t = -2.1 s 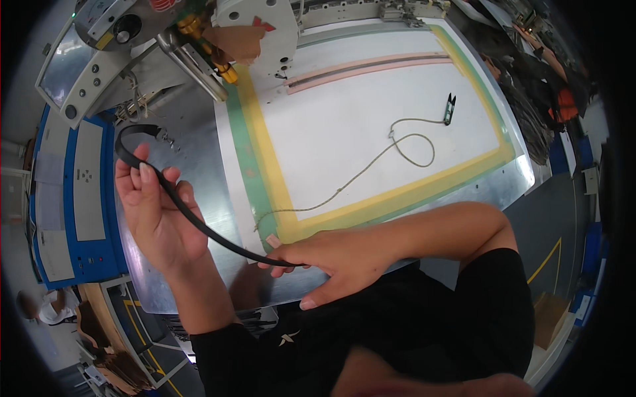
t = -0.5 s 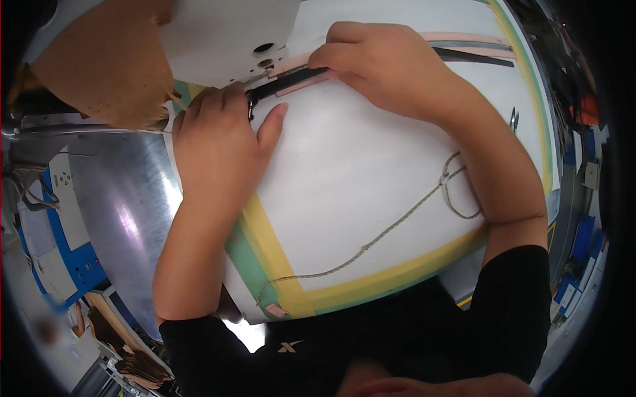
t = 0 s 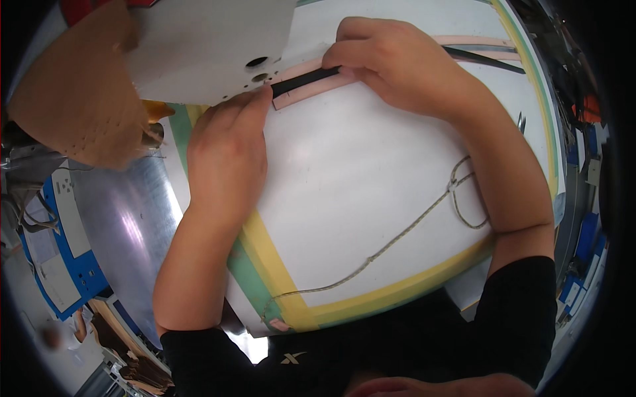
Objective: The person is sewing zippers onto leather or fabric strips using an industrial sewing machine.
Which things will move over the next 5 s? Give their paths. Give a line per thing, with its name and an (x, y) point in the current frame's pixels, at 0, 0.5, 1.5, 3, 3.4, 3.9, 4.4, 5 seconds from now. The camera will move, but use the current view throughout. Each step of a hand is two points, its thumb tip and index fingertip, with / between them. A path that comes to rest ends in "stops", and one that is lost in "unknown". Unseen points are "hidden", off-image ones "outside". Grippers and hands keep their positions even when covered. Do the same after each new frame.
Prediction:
black strap with metal clasp: (397, 54) (401, 53) (415, 51) (410, 50) (422, 50) (415, 54) (427, 52) (409, 53)
black thread snips: (522, 124) (522, 124) (522, 124) (522, 124) (522, 124) (509, 138) (343, 75) (341, 107)
left hand: (254, 112)/(267, 89) (251, 119)/(274, 93) (253, 129)/(276, 90) (247, 132)/(267, 90) (256, 130)/(275, 85) (300, 116)/(281, 73) (288, 136)/(272, 108) (285, 140)/(274, 125)
right hand: (350, 69)/(335, 64) (344, 80)/(315, 83) (316, 88)/(295, 76) (507, 50)/(520, 49) (522, 74)/(531, 104) (509, 140)/(517, 139) (353, 85)/(340, 71) (334, 95)/(297, 94)

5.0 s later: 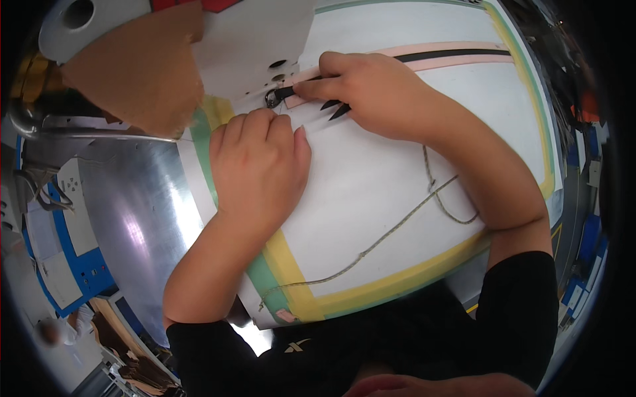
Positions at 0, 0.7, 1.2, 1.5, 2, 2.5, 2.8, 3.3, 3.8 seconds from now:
left hand: (294, 137)/(285, 123) (260, 120)/(280, 90) (256, 122)/(283, 90) (255, 123)/(282, 89) (252, 124)/(280, 89) (249, 121)/(278, 90) (251, 120)/(279, 91) (258, 126)/(282, 93) (256, 127)/(281, 89)
right hand: (338, 97)/(306, 96) (343, 95)/(331, 91) (344, 95)/(319, 86) (341, 94)/(318, 92) (341, 91)/(319, 92) (348, 91)/(314, 91) (344, 90)/(323, 92) (342, 89)/(322, 92) (341, 88)/(316, 89)

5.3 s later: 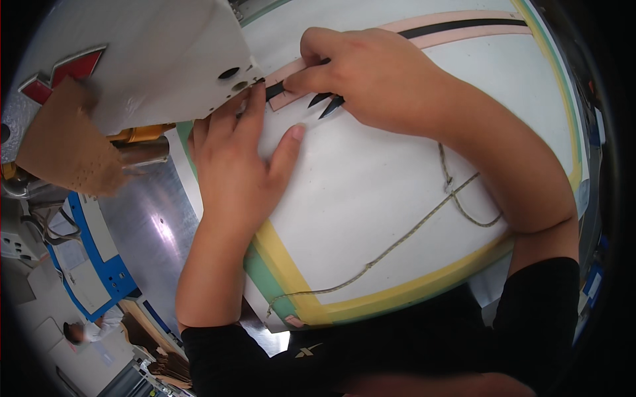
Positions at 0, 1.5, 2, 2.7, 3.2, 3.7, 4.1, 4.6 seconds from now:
black strap with metal clasp: (404, 34) (414, 30) (417, 28) (413, 29) (411, 29) (408, 31) (408, 29) (420, 25)
white template board with taped edges: (386, 149) (386, 149) (386, 149) (386, 149) (386, 149) (386, 149) (386, 149) (401, 147)
left hand: (291, 131)/(261, 87) (287, 131)/(261, 93) (287, 131)/(260, 90) (286, 130)/(261, 87) (284, 130)/(262, 87) (289, 131)/(262, 89) (285, 131)/(262, 88) (298, 126)/(274, 81)

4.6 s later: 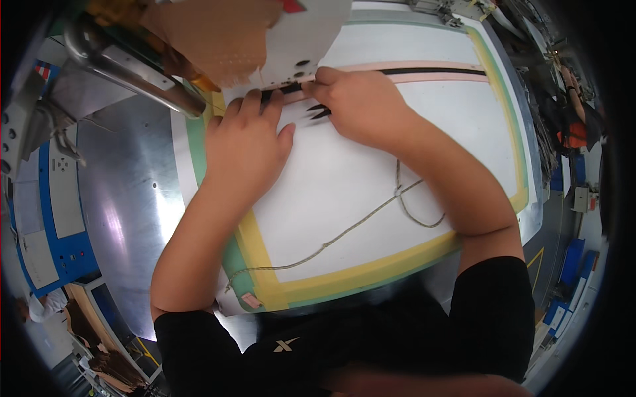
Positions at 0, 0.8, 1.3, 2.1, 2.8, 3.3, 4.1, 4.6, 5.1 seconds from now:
black strap with metal clasp: (386, 71) (372, 74) (352, 76) (321, 80) (294, 91) (282, 95) (288, 98) (280, 100) (318, 86)
black thread snips: (326, 110) (384, 97) (428, 88) (397, 91) (429, 94) (419, 96) (414, 120) (412, 114) (443, 103)
white template board with taped edges: (358, 159) (369, 156) (353, 157) (333, 164) (318, 177) (312, 177) (322, 179) (317, 181) (343, 175)
left hand: (284, 130)/(275, 93) (322, 120)/(297, 90) (293, 129)/(265, 99) (354, 123)/(320, 85) (322, 134)/(287, 99) (380, 125)/(343, 85) (399, 121)/(373, 83) (399, 121)/(372, 81) (274, 128)/(242, 104)
right hand: (337, 100)/(320, 95) (393, 101)/(372, 79) (436, 90)/(417, 74) (409, 89)/(385, 74) (438, 94)/(415, 76) (430, 96)/(407, 78) (424, 120)/(406, 98) (419, 110)/(410, 98) (453, 101)/(439, 85)

